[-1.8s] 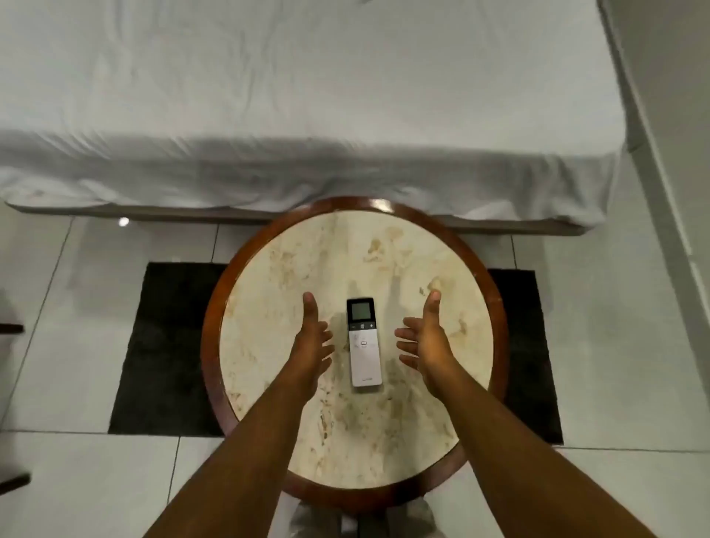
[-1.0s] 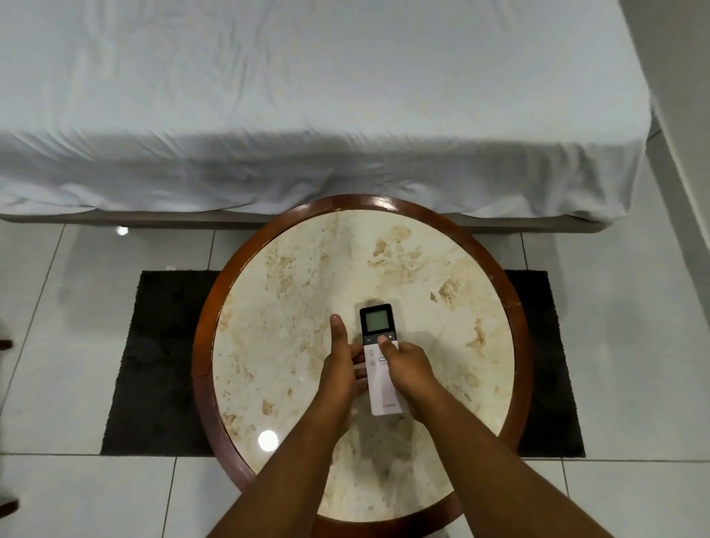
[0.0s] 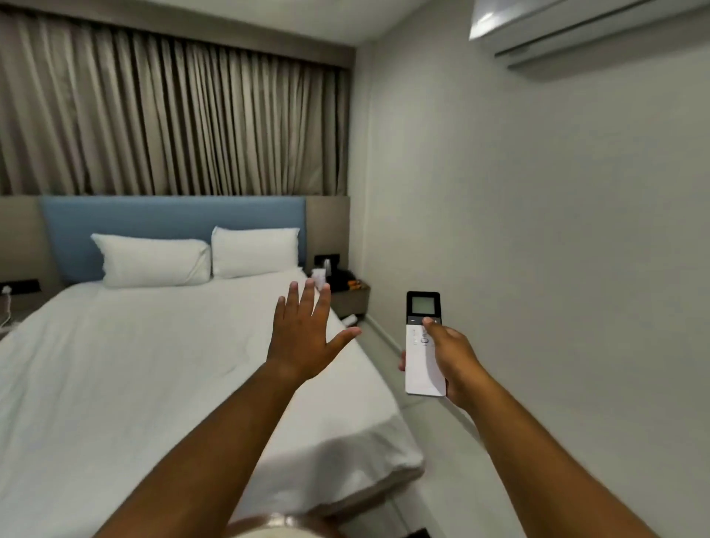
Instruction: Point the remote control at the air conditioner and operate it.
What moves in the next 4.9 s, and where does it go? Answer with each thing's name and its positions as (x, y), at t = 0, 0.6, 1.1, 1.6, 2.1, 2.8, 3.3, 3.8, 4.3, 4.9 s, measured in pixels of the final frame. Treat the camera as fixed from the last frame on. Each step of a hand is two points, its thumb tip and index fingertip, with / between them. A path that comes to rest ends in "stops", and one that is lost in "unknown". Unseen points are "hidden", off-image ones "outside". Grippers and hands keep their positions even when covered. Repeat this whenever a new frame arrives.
white remote control with black display: (424, 344) (666, 157) outside outside outside outside outside outside outside outside
left hand: (354, 326)/(321, 282) (528, 152)/(481, 76) (645, 82)/outside (674, 55)/outside (684, 53)/outside (665, 65)/outside (650, 77)/outside (646, 81)/outside (645, 79)/outside (622, 76)/outside
right hand: (423, 322)/(412, 340) (672, 126)/(640, 156) outside outside outside outside outside outside outside outside

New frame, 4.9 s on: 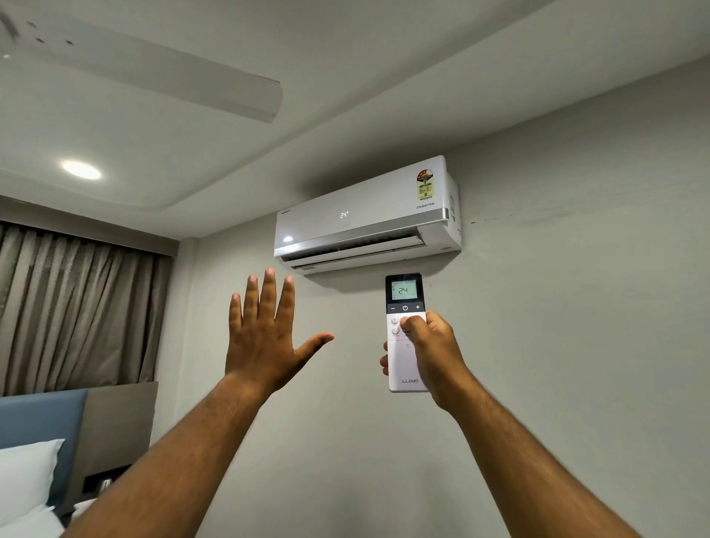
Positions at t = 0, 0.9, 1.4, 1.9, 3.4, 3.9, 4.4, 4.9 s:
white remote control with black display: (406, 333) (387, 333) (386, 330) (384, 327) (382, 326) stops
left hand: (326, 334)/(283, 277) (305, 337)/(262, 280) (301, 334)/(260, 277) (296, 336)/(254, 280) (293, 343)/(252, 286) (295, 344)/(255, 287) (295, 337)/(254, 279) (295, 334)/(253, 277)
right hand: (405, 323)/(398, 323) (386, 323)/(382, 324) (383, 320)/(379, 320) (383, 315)/(377, 316) stops

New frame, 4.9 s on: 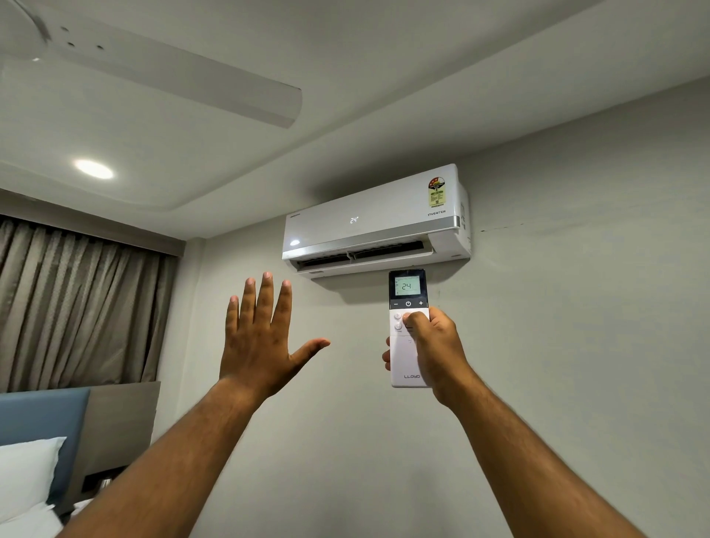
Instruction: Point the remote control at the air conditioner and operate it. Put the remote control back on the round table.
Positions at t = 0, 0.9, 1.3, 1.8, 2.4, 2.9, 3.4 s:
white remote control with black display: (408, 328) (400, 330) (391, 337) (264, 416) outside hidden hidden
left hand: (323, 340)/(280, 282) (317, 338)/(276, 281) (311, 340)/(269, 284) (231, 395)/(234, 391) outside unknown
right hand: (407, 317)/(402, 318) (399, 322)/(395, 322) (389, 319)/(386, 333) (272, 392)/(262, 401) outside unknown

